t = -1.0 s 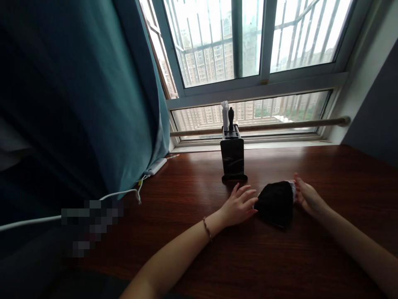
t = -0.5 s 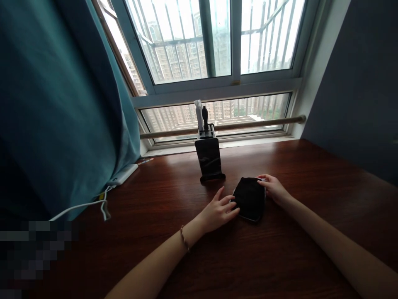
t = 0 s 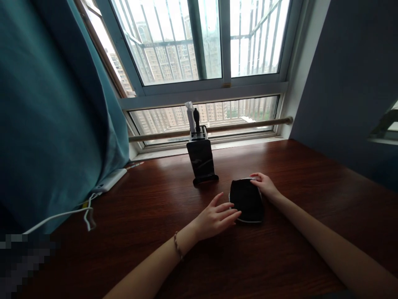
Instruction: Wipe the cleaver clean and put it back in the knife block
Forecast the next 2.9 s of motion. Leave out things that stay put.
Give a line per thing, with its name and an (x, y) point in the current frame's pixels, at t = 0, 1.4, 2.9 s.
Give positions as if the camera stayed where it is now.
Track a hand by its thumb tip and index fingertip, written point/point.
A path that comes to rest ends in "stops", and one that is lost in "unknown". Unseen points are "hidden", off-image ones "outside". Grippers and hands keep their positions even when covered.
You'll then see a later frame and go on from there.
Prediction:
black cloth with pale edging: (246, 200) (277, 206) (277, 206)
black knife block with knives: (201, 156) (201, 156) (277, 145)
left hand: (231, 222)/(241, 214) (211, 193)/(206, 179) (210, 195)/(211, 177)
right hand: (250, 180)/(251, 177) (240, 185)/(240, 169) (285, 145)/(304, 129)

